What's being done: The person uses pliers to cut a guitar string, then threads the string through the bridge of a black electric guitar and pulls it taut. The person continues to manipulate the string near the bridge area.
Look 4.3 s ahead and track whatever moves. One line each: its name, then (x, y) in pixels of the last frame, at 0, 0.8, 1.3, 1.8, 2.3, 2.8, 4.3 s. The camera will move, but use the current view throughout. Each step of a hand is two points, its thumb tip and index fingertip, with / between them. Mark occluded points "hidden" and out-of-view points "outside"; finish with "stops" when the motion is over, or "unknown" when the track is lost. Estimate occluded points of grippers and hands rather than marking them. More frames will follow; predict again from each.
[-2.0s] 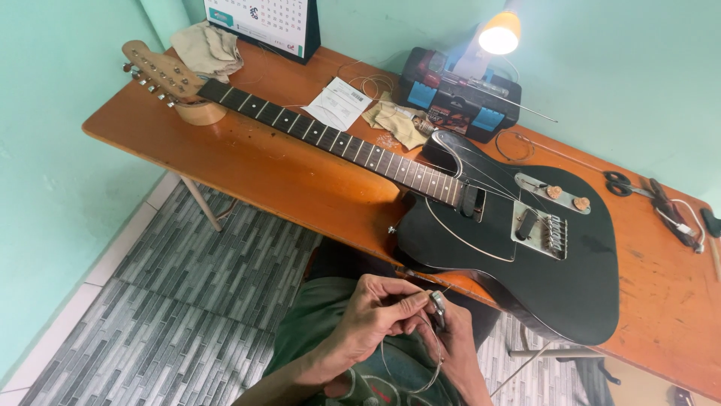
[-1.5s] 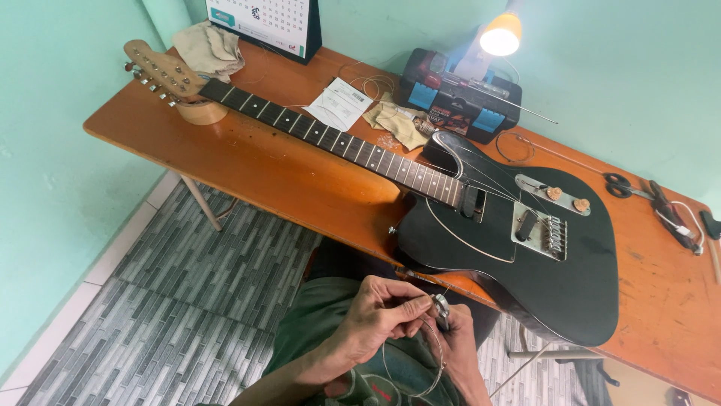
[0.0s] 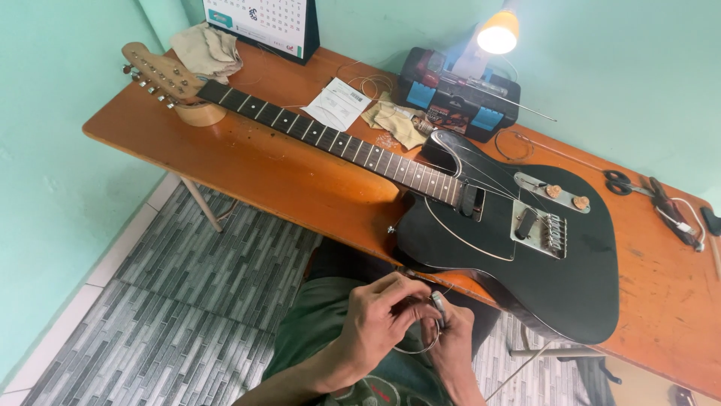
coiled guitar string: (415, 327) (409, 351) (405, 345) (406, 350) (406, 348) (404, 349) (405, 355)
left hand: (440, 305)/(428, 295) (436, 307)/(418, 310) (424, 299)/(415, 306) (434, 309)/(411, 312) (433, 310)/(412, 316) (429, 308)/(422, 310) (437, 305)/(423, 296)
right hand: (425, 302)/(434, 332) (426, 309)/(437, 325) (415, 309)/(433, 329) (423, 307)/(431, 319) (424, 305)/(429, 315) (411, 309)/(408, 339) (422, 310)/(422, 315)

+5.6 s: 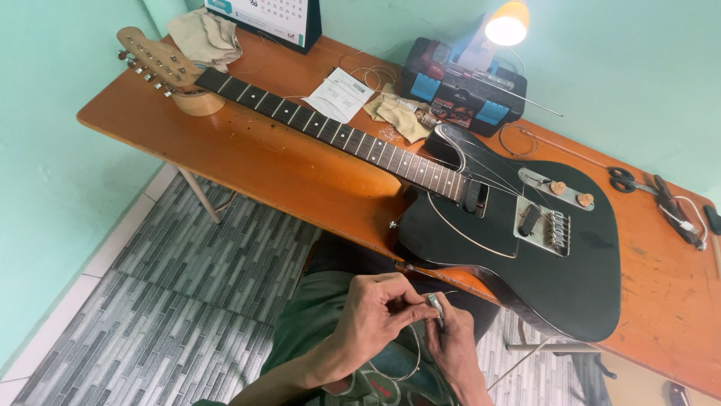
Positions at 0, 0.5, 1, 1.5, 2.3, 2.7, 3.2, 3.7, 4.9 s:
metal pliers: (436, 310) (437, 309) (439, 312) (432, 308) (434, 307) (440, 305) (436, 302) (480, 317) (469, 309)
coiled guitar string: (397, 347) (398, 337) (397, 344) (403, 332) (408, 341) (401, 344) (393, 338) (394, 309) (420, 301)
left hand: (440, 314)/(420, 311) (439, 313)/(417, 313) (439, 307)/(421, 309) (438, 301)/(420, 299) (438, 306)/(425, 299) (424, 297)/(429, 296) (423, 287)/(426, 287) (419, 289)/(417, 285) (429, 288)/(427, 290)
right hand: (426, 307)/(420, 307) (429, 305)/(425, 304) (419, 311)/(425, 336) (422, 311)/(421, 303) (418, 309)/(417, 322) (422, 305)/(417, 323) (419, 301)/(415, 309) (461, 296)/(459, 291) (434, 289)/(433, 291)

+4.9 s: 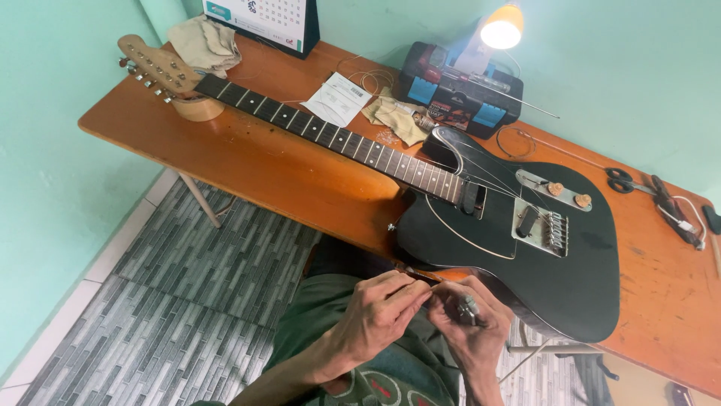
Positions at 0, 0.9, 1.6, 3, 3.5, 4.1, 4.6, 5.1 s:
metal pliers: (469, 310) (461, 309) (471, 302) (465, 309) (467, 307) (451, 307) (456, 302) (458, 304)
left hand: (428, 289)/(426, 292) (426, 288)/(428, 281) (430, 287)/(435, 282) (426, 285)/(428, 280) (427, 287)/(432, 282) (424, 280)/(428, 273) (424, 281)/(426, 275) (426, 283)/(433, 277)
right hand: (433, 291)/(433, 292) (430, 295)/(433, 286) (438, 301)/(435, 297) (436, 289)/(432, 285) (435, 290)/(436, 282) (430, 290)/(435, 275) (427, 287)/(429, 279) (431, 285)/(431, 280)

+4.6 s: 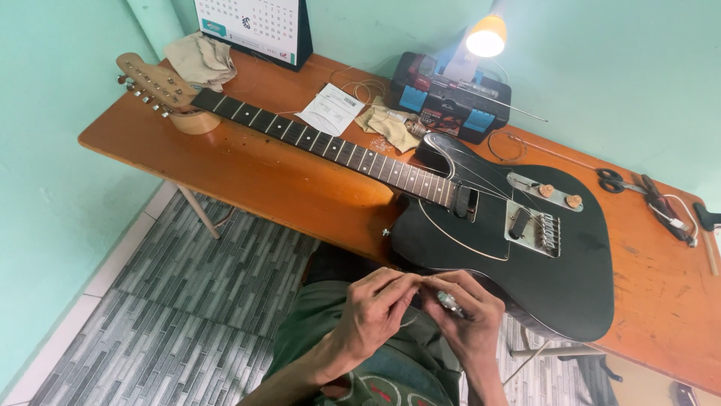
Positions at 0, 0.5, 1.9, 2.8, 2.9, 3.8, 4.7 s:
metal pliers: (449, 303) (451, 304) (469, 301) (470, 304) (475, 300) (497, 297) (573, 131)
coiled guitar string: (410, 306) (410, 306) (417, 297) (416, 318) (421, 320) (441, 292) (530, 137)
left hand: (417, 283)/(419, 277) (419, 285)/(425, 279) (408, 278)/(409, 245) (405, 300)/(407, 312) (409, 296)/(419, 304) (415, 282)/(425, 266) (377, 190)/(373, 195)
right hand: (421, 289)/(422, 282) (424, 287)/(424, 282) (435, 288)/(445, 262) (435, 317)/(430, 294) (441, 318)/(435, 293) (458, 296)/(460, 289) (551, 141)/(552, 144)

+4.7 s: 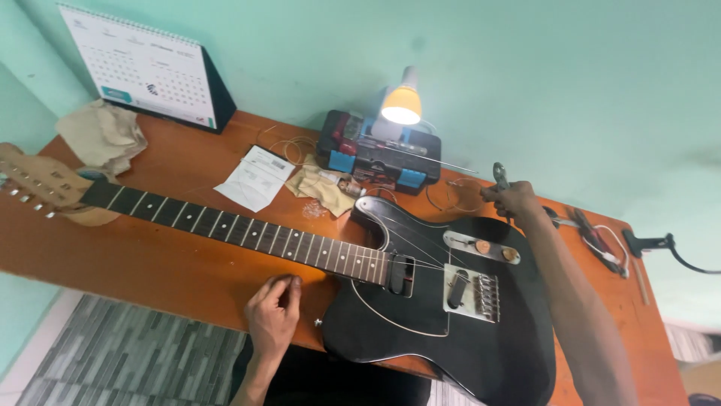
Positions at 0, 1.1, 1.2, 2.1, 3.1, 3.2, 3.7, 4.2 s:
metal pliers: (501, 184) (276, 332) (250, 310) stops
coiled guitar string: (460, 194) (443, 206) stops
long thin guitar string: hidden hidden hidden (417, 285) (416, 269) (394, 275) (196, 123) (130, 158)
left hand: (299, 280)/(298, 282) (197, 331)/(188, 311) (189, 340)/(177, 317) (218, 319)/(210, 311) (320, 329)/(333, 343) (316, 329)/(329, 340) (262, 240)/(248, 191) (149, 186)/(83, 118)
right hand: (482, 193)/(484, 195) (282, 352)/(279, 316) (256, 323)/(256, 302) (413, 358)/(414, 351) (433, 284)/(427, 278) (400, 260)/(393, 266) (138, 70)/(132, 83) outside/(30, 37)

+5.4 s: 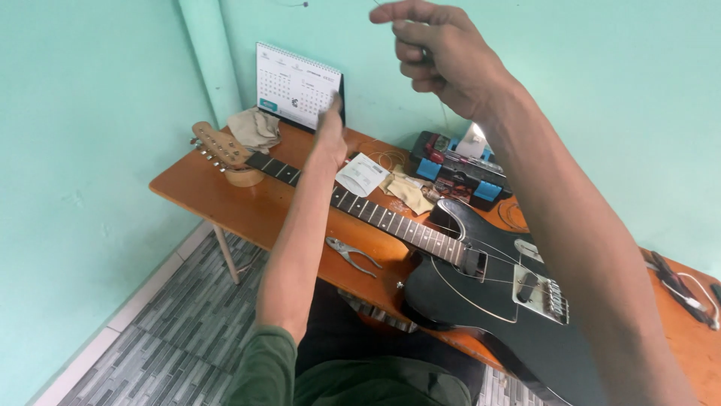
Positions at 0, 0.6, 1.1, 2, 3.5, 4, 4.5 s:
long thin guitar string: (426, 56) (395, 48) (413, 107) (453, 87) (532, 277) (528, 277) (515, 278)
left hand: (337, 90)/(332, 106) (250, 38)/(283, 32) (290, 86)/(301, 81) (407, 139)/(419, 127) (288, 204)/(305, 203) (287, 206)/(308, 199) (367, 212)/(335, 195)
right hand: (398, 29)/(373, 22) (419, 68)/(400, 68) (495, 121)/(484, 128) (466, 100)/(444, 103) (583, 313)/(584, 306) (589, 308)/(591, 311) (593, 312)/(595, 301)

